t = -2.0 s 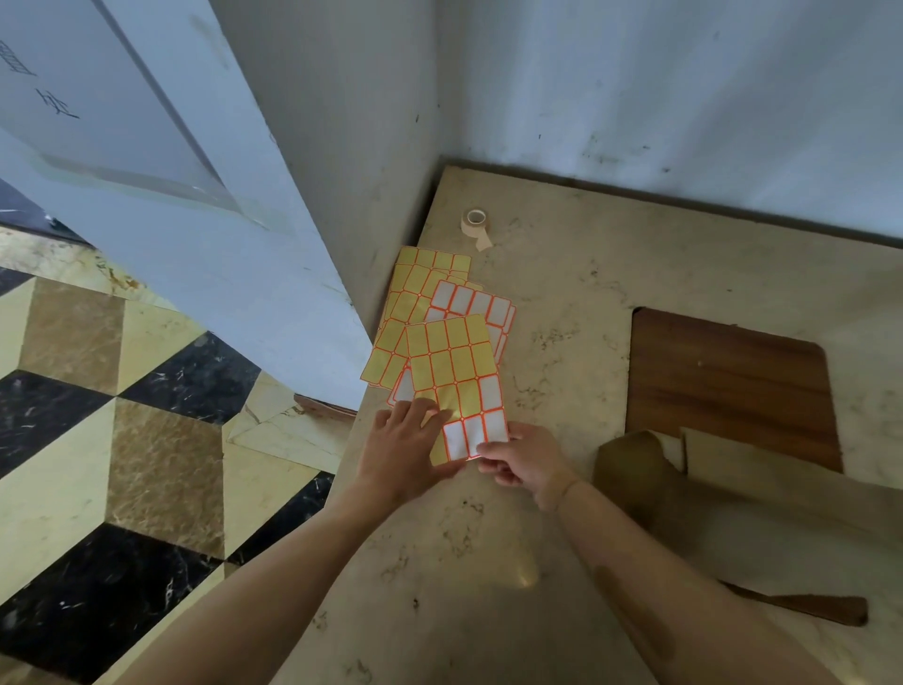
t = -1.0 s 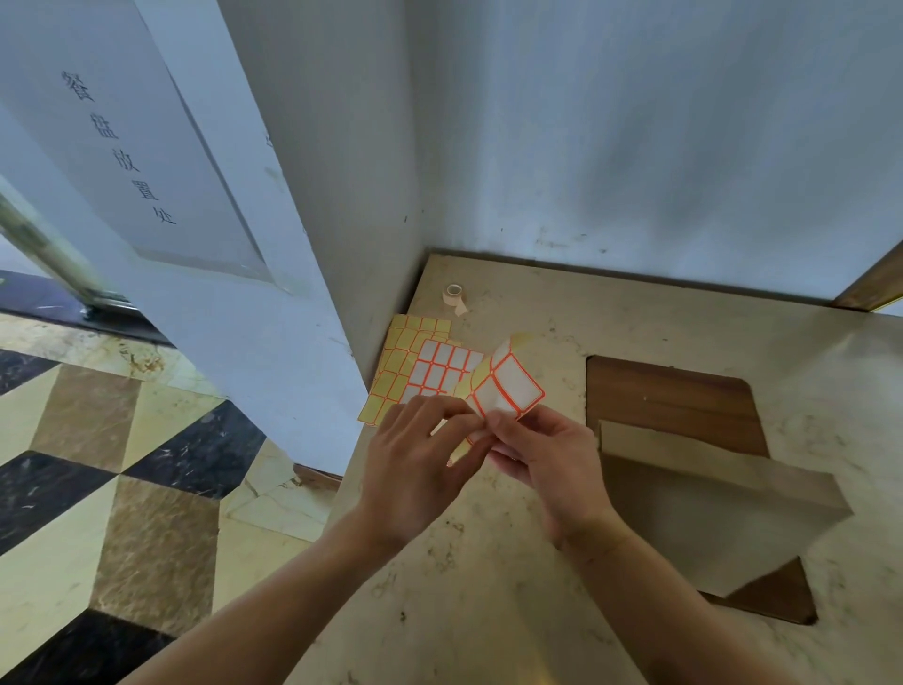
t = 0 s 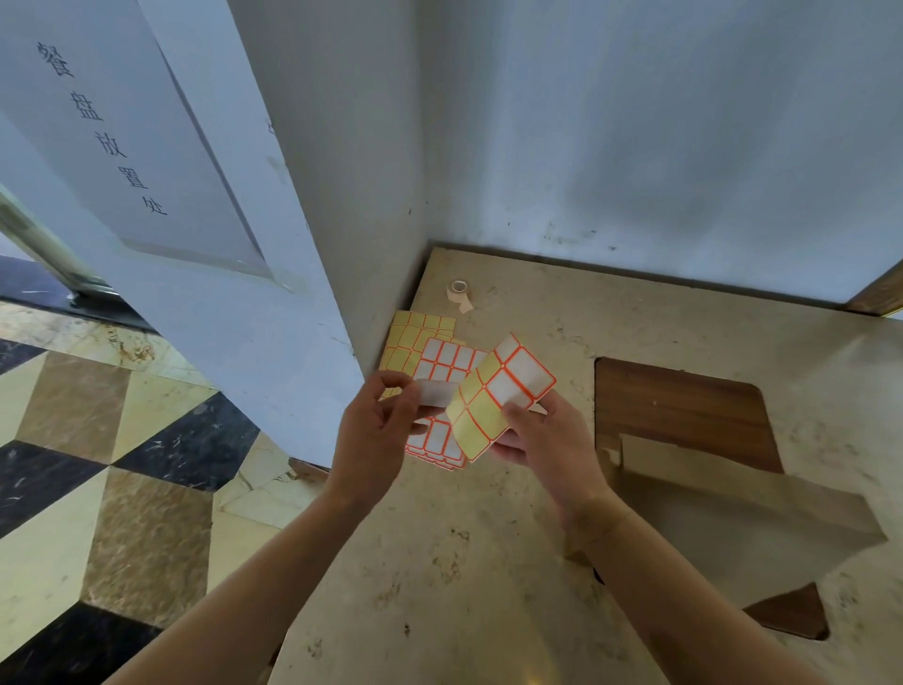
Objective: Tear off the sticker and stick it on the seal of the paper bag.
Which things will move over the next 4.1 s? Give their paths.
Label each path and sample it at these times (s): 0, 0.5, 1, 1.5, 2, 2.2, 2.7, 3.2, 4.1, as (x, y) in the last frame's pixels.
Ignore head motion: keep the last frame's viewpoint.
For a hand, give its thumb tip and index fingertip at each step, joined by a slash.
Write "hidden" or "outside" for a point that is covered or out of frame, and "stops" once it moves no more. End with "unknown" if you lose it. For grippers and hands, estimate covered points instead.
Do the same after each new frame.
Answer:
yellow label sheet with a few white stickers: (497, 395) (453, 370) (452, 410) (470, 413) stops
small white red-bordered sticker: (435, 394) (358, 387) (396, 388) (510, 379) (694, 388) (717, 389) (737, 422) (741, 470) (752, 577)
brown paper bag: (736, 516) (736, 516) (736, 516) (736, 516) (679, 528) (674, 528) (667, 524) (700, 547) (708, 561)
left hand: (410, 383)/(411, 387) (339, 385)/(341, 387) (384, 386)/(384, 388) (496, 368)/(494, 372) (679, 376)/(666, 372) (699, 375)/(688, 372) (726, 409)/(714, 406) (736, 502)/(718, 496) (738, 584)/(707, 574)
right hand: (507, 396)/(505, 374) (459, 390)/(459, 375) (482, 450)/(480, 452) (600, 445)/(575, 414) (763, 537)/(745, 495) (756, 527)/(739, 493) (766, 537)/(742, 512) (768, 576)/(750, 564) (779, 615)/(759, 615)

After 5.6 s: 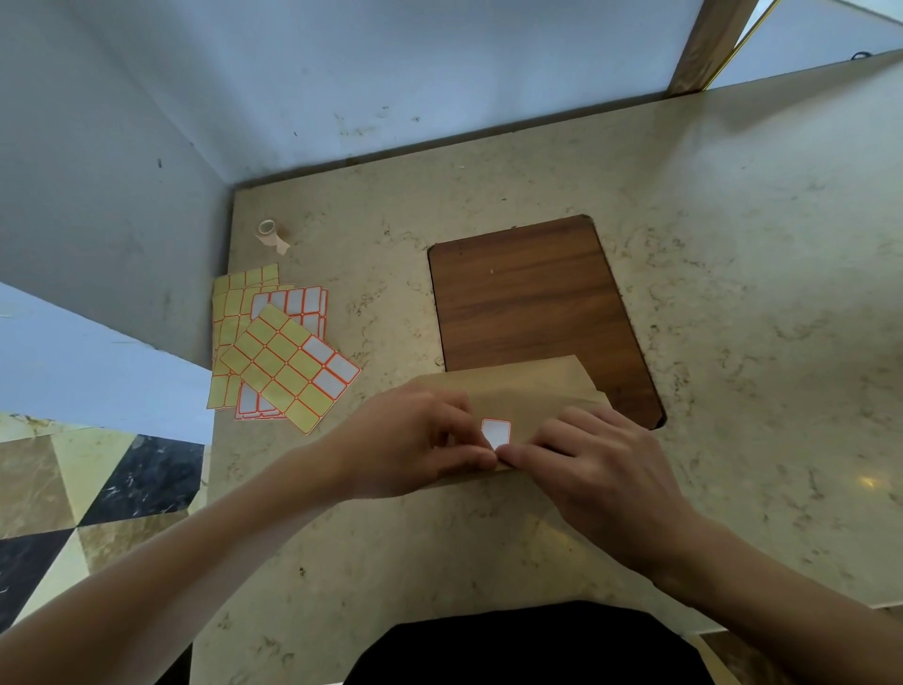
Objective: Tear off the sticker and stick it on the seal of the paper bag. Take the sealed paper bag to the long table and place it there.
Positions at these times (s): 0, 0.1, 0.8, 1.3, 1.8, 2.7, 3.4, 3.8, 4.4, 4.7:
small white red-bordered sticker: (495, 432) (495, 430) (489, 432) (491, 425) (492, 410) hidden hidden hidden hidden hidden
brown paper bag: (511, 410) (510, 409) (509, 406) (511, 403) (499, 411) (495, 407) (426, 350) (303, 468) outside hidden
left hand: (497, 464)/(494, 453) (493, 485)/(493, 450) (464, 456)/(479, 391) (475, 441)/(507, 394) (436, 439)/(451, 405) (387, 363)/(391, 357) (230, 258)/(231, 252) outside unknown
right hand: (528, 456)/(510, 454) (528, 455)/(509, 449) (524, 440)/(508, 442) (520, 430)/(508, 431) (530, 429)/(517, 421) (594, 352)/(591, 339) (585, 200)/(593, 167) (412, 241)/(399, 214) unknown

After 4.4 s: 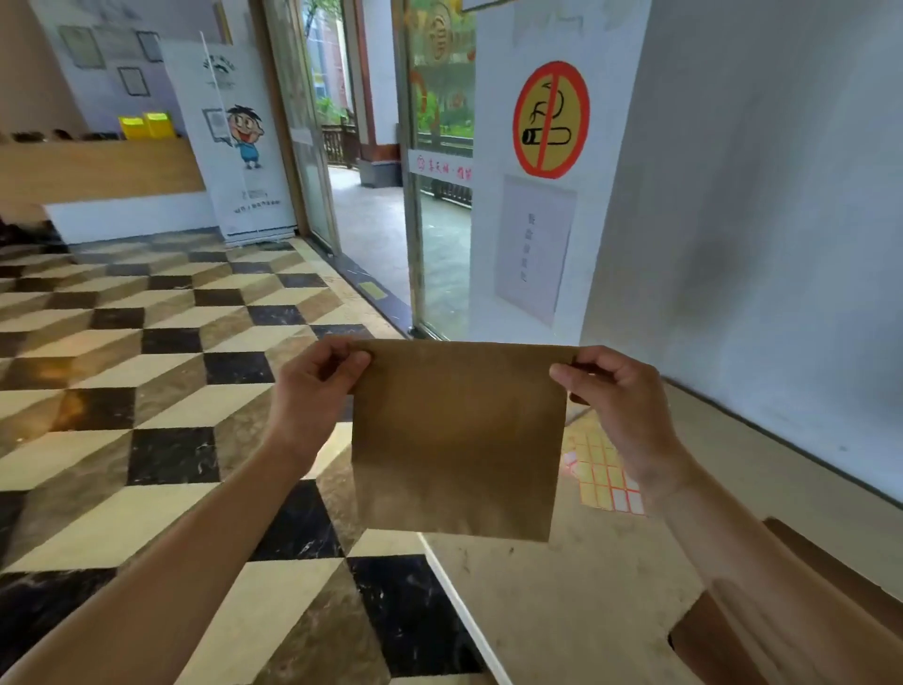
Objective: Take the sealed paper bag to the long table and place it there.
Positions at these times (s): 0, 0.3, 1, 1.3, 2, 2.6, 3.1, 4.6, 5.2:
brown paper bag: (459, 438) (236, 487) outside outside hidden outside outside outside outside
left hand: (351, 357)/(359, 348) (79, 415)/(88, 403) unknown
right hand: (544, 374)/(546, 369) (338, 380)/(339, 368) outside outside outside outside outside outside outside

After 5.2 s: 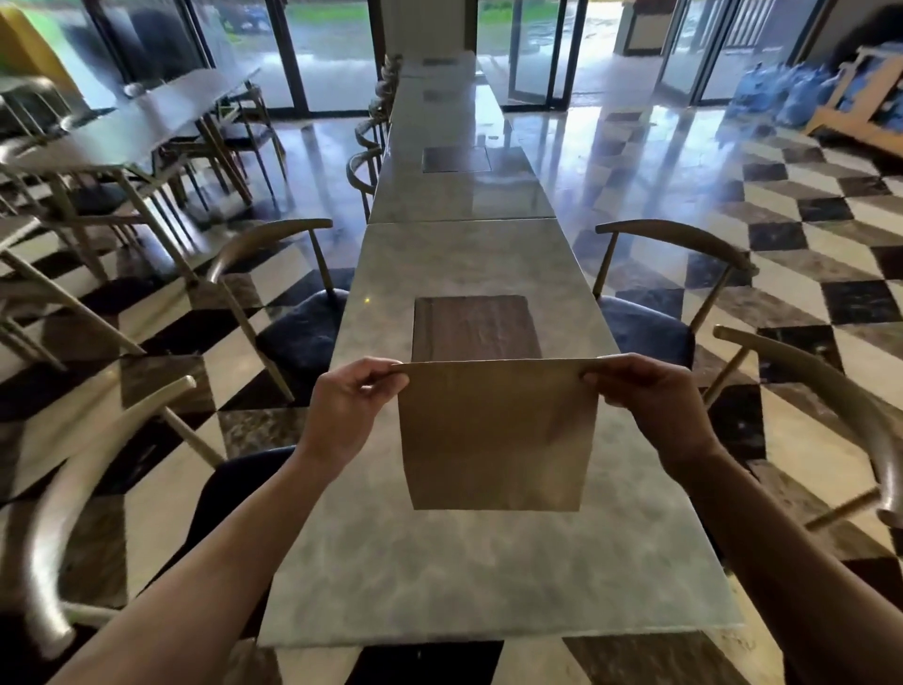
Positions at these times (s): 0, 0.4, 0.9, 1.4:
brown paper bag: (497, 435) (481, 436) (470, 455) (470, 457)
left hand: (404, 380)/(403, 367) (402, 397)/(404, 386) (405, 422)/(405, 418) (406, 425)/(408, 416)
right hand: (587, 383)/(584, 367) (560, 399)/(557, 384) (537, 430)/(536, 416) (537, 430)/(535, 415)

